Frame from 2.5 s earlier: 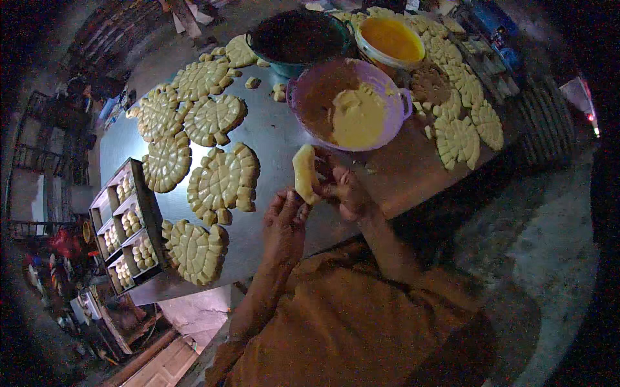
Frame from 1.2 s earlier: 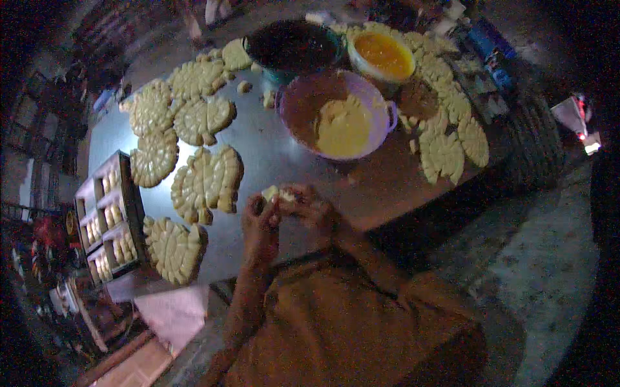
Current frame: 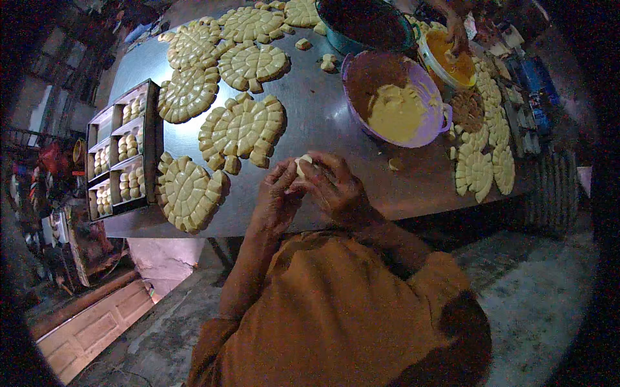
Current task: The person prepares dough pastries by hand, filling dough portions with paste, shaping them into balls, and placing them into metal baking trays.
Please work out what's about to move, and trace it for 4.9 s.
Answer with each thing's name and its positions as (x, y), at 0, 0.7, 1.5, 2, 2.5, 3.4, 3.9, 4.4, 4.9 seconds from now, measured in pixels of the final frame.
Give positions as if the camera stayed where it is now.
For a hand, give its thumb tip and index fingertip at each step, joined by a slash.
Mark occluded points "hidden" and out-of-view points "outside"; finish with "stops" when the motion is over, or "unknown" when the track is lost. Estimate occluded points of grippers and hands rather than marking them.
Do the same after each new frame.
pale dough piece: (303, 166) (302, 175) (307, 204) (303, 232) (286, 220) (292, 205) stops
pale dough piece: (395, 164) (395, 164) (395, 164) (395, 164) (395, 164) (395, 164) (374, 165) (376, 134) (378, 104)
left hand: (290, 164)/(299, 159) (298, 170)/(300, 164) (308, 203)/(313, 205) (307, 235)/(306, 226) (275, 211)/(277, 191) (278, 186)/(278, 176) (327, 180)/(325, 170) (386, 191)/(383, 178) (289, 159)/(293, 160)
right hand: (305, 186)/(305, 163) (312, 174)/(310, 162) (315, 206)/(311, 193) (314, 230)/(315, 227) (292, 225)/(292, 213) (365, 181)/(365, 171) (374, 162)/(369, 158) (387, 206)/(358, 187) (374, 108)/(371, 92)

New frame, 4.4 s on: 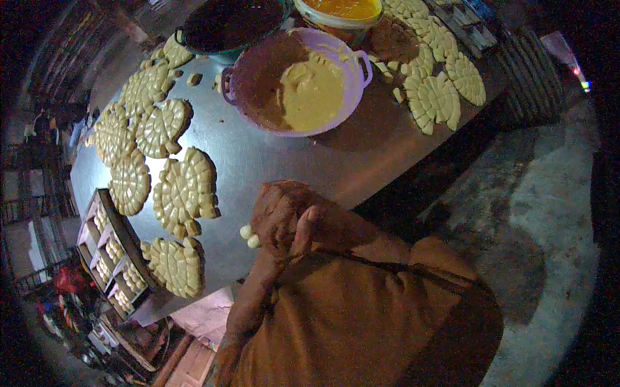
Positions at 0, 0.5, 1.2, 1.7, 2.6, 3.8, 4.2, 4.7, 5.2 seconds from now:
pale dough piece: (300, 130) (284, 98) (256, 97) (249, 184) (257, 249) (233, 226) (247, 241) (236, 234) (231, 233)
left hand: (315, 207)/(308, 191) (227, 205)/(233, 201) (224, 202)/(232, 196) (240, 201)/(255, 187) (259, 249)/(260, 238) (237, 223)/(239, 212) (248, 233)/(251, 224) (233, 232)/(233, 226) (228, 235)/(206, 209)
right hand: (305, 238)/(274, 225) (283, 105)/(275, 87) (260, 95)/(251, 87) (269, 184)/(254, 147) (272, 235)/(259, 229) (258, 227)/(245, 219) (260, 232)/(247, 223) (245, 223)/(250, 218) (241, 224)/(230, 216)

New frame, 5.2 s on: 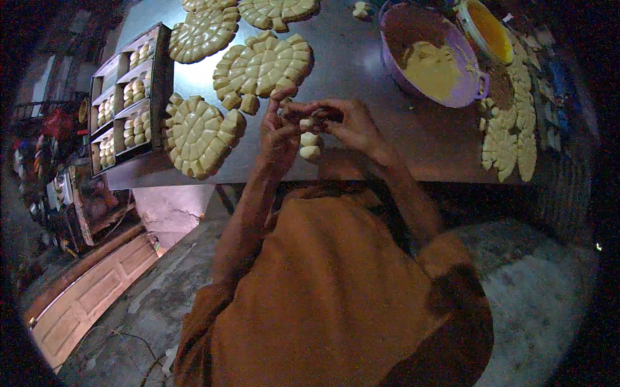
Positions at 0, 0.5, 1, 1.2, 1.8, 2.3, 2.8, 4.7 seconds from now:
pale dough piece: (250, 104) (247, 98) (273, 103) (301, 101) (416, 45) (482, 27) (447, 8) (359, 145)
left hand: (303, 124)/(293, 88) (257, 105)/(245, 97) (260, 102)/(269, 104) (261, 96)/(275, 95) (414, 138)/(413, 114) (363, 95)/(362, 93) (288, 100)/(289, 102) (355, 126)/(359, 130)
right hand: (315, 124)/(307, 111) (312, 136)/(307, 131) (275, 105)/(276, 93) (302, 104)/(304, 87) (396, 114)/(381, 97) (482, 31)/(480, 23) (443, 2)/outside (386, 143)/(376, 132)

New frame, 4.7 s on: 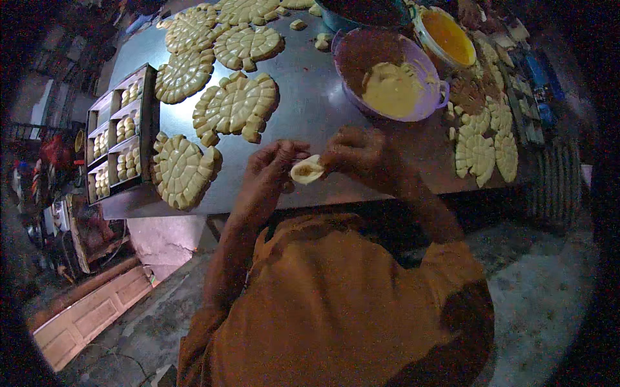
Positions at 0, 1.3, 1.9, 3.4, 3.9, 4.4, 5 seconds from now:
pale dough piece: (307, 170) (297, 154) (290, 164) hidden hidden hidden hidden
pale dough piece: (210, 139) (210, 139) (210, 139) (197, 136) (197, 146) (350, 115) (443, 44)
left hand: (303, 154)/(310, 157) (290, 149)/(294, 148) (288, 164)/(288, 163) (195, 138)/(198, 138) (207, 139)/(207, 127) (327, 104)/(350, 103) (239, 153)/(241, 149)
right hand: (333, 165)/(321, 156) (311, 171)/(298, 160) (298, 163)/(297, 159) (245, 152)/(246, 142) (220, 150)/(220, 136) (369, 106)/(344, 107) (447, 48)/(443, 45)

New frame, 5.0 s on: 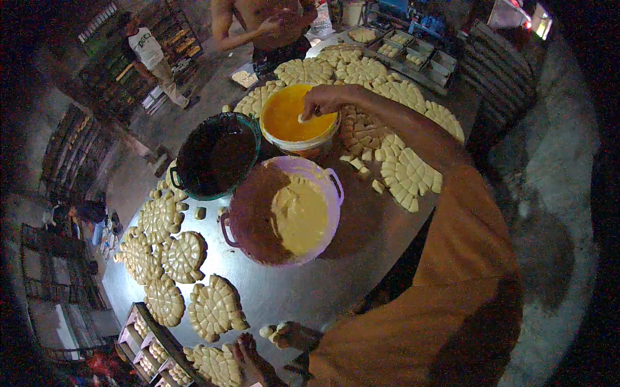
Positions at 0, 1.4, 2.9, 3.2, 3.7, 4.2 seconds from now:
pale dough piece: (306, 116) (272, 240) (251, 364) (242, 355) (237, 355) (241, 353)
left hand: (242, 343)/(241, 336) (290, 281)/(294, 269) (239, 354)/(252, 348) (241, 351)/(245, 340) (240, 357)/(236, 341) (238, 351)/(242, 339)
right hand: (311, 118)/(307, 117) (293, 242)/(265, 202) (263, 359)/(254, 359) (254, 361)/(236, 358) (244, 357)/(243, 352) (254, 361)/(244, 356)

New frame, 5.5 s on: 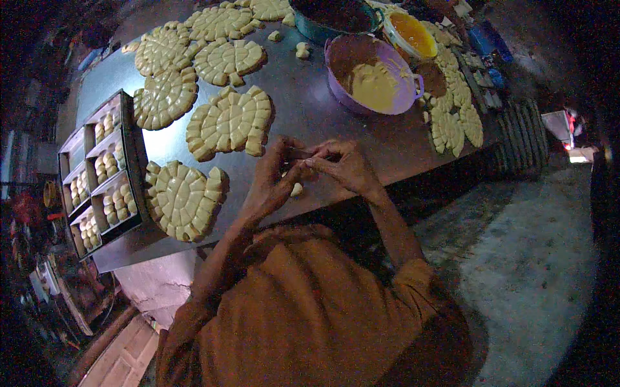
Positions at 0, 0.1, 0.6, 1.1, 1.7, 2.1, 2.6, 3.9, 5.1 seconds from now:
pale dough piece: (308, 161) (309, 166) (311, 185) stops
pale dough piece: (255, 149) (255, 149) (255, 149) (249, 156) (302, 154) (346, 153) (402, 155) (424, 53) (305, 150)
left hand: (304, 164)/(302, 151) (311, 169)/(307, 144) (268, 166)/(256, 146) (251, 165)/(243, 159) (301, 149)/(283, 127) (380, 126)/(373, 107) (415, 153)/(407, 131) (291, 157)/(290, 154) (307, 155)/(295, 148)
right hand: (311, 165)/(313, 159) (314, 169)/(316, 150) (319, 189)/(312, 176) (309, 183)/(307, 172) (304, 155)/(286, 151) (370, 139)/(352, 131) (395, 152)/(383, 144) (428, 53)/(419, 51) (319, 171)/(306, 156)

